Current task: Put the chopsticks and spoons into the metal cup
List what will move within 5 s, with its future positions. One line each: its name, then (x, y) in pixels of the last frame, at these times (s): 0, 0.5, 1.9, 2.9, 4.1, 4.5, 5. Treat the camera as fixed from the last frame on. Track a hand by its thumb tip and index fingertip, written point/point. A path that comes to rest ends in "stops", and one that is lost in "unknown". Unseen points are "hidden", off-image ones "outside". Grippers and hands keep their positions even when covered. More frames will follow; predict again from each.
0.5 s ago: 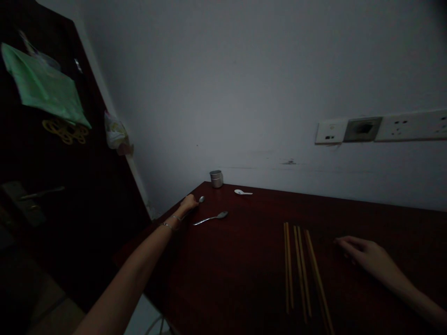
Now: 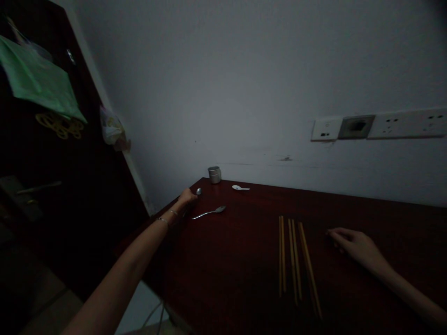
long slim metal spoon: hidden (239, 187) (310, 188) (336, 223) (322, 258) (318, 258) (316, 257)
right hand: (329, 232)/(326, 236) (331, 231)/(328, 235) (317, 215)/(316, 215) (340, 187)/(339, 194) (311, 221)/(314, 225) (305, 227)/(310, 229) (305, 229)/(310, 233)

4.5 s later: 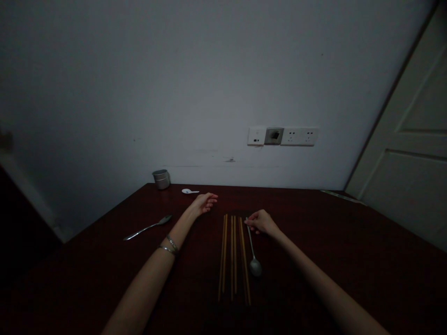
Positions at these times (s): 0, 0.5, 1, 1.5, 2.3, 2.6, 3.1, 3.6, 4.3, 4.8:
wide metal tablespoon: (149, 227) (149, 227) (149, 227) (149, 227) (149, 227) (149, 227) (147, 231) (149, 229) (191, 208) (249, 211)
left hand: (213, 195)/(217, 197) (213, 199)/(217, 200) (214, 201)/(217, 203) (213, 203)/(217, 205) (200, 190)/(202, 194) (156, 213)/(159, 214) (145, 234)/(150, 229) (147, 231)/(150, 230) (189, 208)/(193, 208) (242, 210)/(249, 210)
right hand: (244, 222)/(247, 224) (244, 224)/(247, 227) (244, 223)/(247, 226) (258, 210)/(257, 210) (265, 216)/(265, 211) (266, 217)/(266, 212) (266, 218)/(266, 213) (266, 218)/(265, 213) (266, 217)/(265, 212) (259, 201)/(257, 208)

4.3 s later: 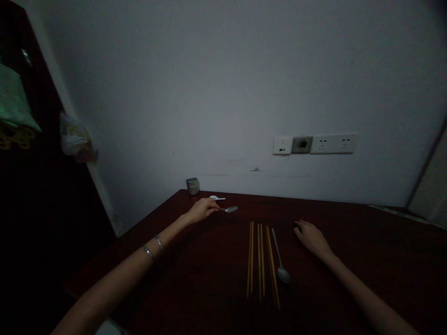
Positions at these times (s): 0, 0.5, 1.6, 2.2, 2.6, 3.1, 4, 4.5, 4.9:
wide metal tablespoon: (221, 209) (275, 216) (271, 212) (268, 216) (280, 230) (292, 239) (290, 254) stops
left hand: (218, 210)/(222, 211) (268, 215)/(275, 217) (262, 205)/(261, 206) (267, 206)/(264, 214) (280, 221)/(276, 229) (263, 210)/(263, 217) (241, 204)/(243, 210) stops
right hand: (296, 228)/(295, 223) (286, 210)/(285, 216) (271, 211)/(269, 217) (272, 215)/(271, 219) (278, 206)/(276, 204) (287, 213)/(288, 212) (280, 229)/(283, 229) (284, 230)/(286, 230) (285, 234)/(288, 233)

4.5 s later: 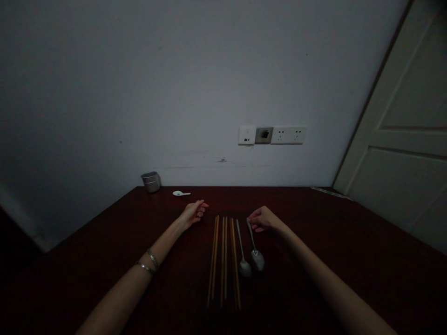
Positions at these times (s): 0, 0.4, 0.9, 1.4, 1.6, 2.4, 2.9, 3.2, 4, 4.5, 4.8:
white ceramic soup spoon: (180, 194) (180, 194) (180, 194) (180, 194) (180, 194) (186, 189) (188, 187) (196, 188) (241, 209) (247, 225) (247, 226)
left hand: (205, 201)/(208, 206) (205, 201)/(208, 207) (205, 201)/(208, 207) (203, 200)/(206, 205) (192, 188)/(196, 192) unknown
right hand: (247, 221)/(249, 221) (248, 224)/(250, 224) (248, 226)/(252, 225) (266, 208)/(265, 208) (270, 208)/(269, 208) (269, 207)/(269, 206) (269, 207)/(269, 205) (268, 207)/(268, 206) (266, 207)/(265, 209) (257, 190)/(256, 194) (251, 197)/(250, 199)

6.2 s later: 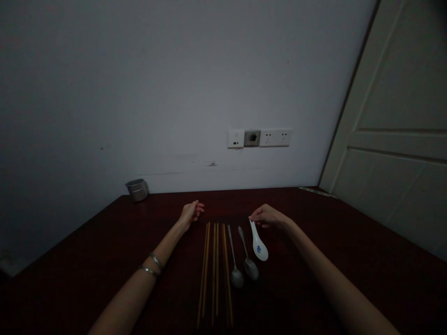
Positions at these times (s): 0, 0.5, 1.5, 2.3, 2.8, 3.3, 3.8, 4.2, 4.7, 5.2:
metal cup: (138, 190) (138, 190) (138, 190) (137, 191) (137, 191) (137, 189) (141, 182) (189, 181) (228, 199) (228, 202)
right hand: (248, 218)/(252, 223) (247, 220)/(251, 224) (267, 209)/(269, 205) stops

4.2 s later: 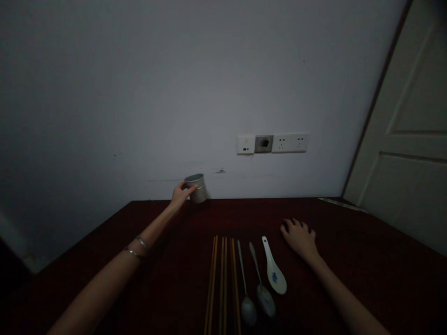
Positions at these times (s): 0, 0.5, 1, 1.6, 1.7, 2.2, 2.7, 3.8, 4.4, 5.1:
metal cup: (196, 189) (240, 211) (240, 215) (241, 216) (241, 217) (241, 218) (240, 221) stops
pair of wooden chopsticks: (211, 289) (211, 289) (211, 289) (211, 289) (211, 289) (211, 289) (211, 289) (211, 288) (211, 274) (233, 246)
left hand: (196, 186)/(192, 181) (239, 212)/(235, 201) (240, 215)/(235, 204) (241, 217)/(237, 205) (241, 218)/(237, 206) (241, 219)/(237, 206) (228, 213)/(223, 197) (218, 251)/(212, 254) (217, 235)/(211, 241) (238, 209)/(231, 216)
right hand: (284, 227)/(285, 222) (283, 226)/(285, 221) (283, 226)/(285, 221) (283, 226)/(286, 222) (283, 226)/(286, 222) (283, 226)/(285, 222) (283, 226)/(285, 222) (284, 228)/(285, 222) (283, 227)/(284, 222) (257, 193)/(253, 192)

